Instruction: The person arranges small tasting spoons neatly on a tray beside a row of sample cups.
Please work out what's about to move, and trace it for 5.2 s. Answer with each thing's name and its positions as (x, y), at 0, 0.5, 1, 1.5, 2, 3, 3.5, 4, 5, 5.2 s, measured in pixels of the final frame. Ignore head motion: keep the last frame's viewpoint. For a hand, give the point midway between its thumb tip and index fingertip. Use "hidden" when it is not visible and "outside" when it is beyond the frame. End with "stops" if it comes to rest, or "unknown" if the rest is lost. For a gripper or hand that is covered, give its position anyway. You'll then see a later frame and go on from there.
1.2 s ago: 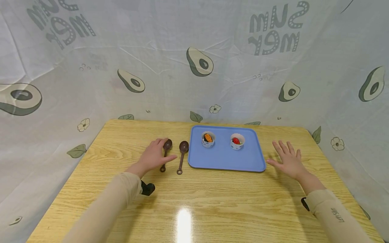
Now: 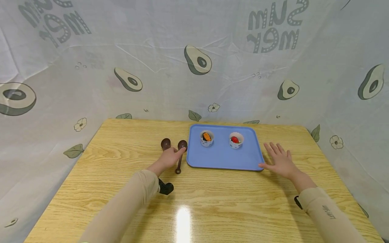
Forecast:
brown plastic spoon: (181, 154) (181, 154) (181, 154) (181, 154) (180, 153) (180, 150) (181, 149) (182, 147) (192, 144) (196, 143)
left hand: (178, 154) (176, 153) (178, 156) (176, 156) (177, 155) (176, 152) (177, 151) (179, 150) (189, 146) (192, 145)

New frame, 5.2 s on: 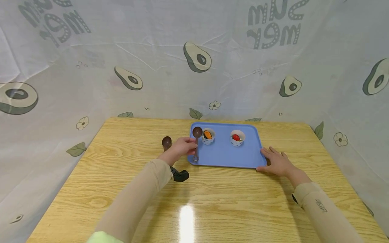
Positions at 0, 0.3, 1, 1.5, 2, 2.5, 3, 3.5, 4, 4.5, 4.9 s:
brown plastic spoon: (197, 141) (202, 140) (211, 139) (217, 139) (221, 140) (222, 142) (222, 144) stops
left hand: (193, 143) (198, 142) (208, 141) (213, 141) (217, 142) (218, 144) (218, 147) stops

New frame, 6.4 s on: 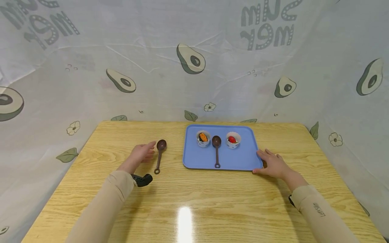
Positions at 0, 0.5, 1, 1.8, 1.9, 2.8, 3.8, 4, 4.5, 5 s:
brown plastic spoon: (160, 154) (160, 154) (162, 153) (165, 149) (166, 149) (181, 143) (204, 140) (211, 140) (221, 142) (229, 144)
left hand: (150, 144) (155, 151) (158, 155) (161, 150) (162, 149) (178, 144) (201, 142) (207, 142) (218, 143) (225, 145)

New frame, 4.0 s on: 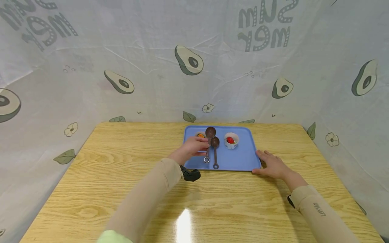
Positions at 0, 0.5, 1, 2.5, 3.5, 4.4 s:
brown plastic spoon: (209, 141) (219, 142) (227, 144) (245, 147) (245, 150) (244, 150)
left hand: (205, 143) (216, 144) (223, 145) (241, 148) (241, 152) (240, 154)

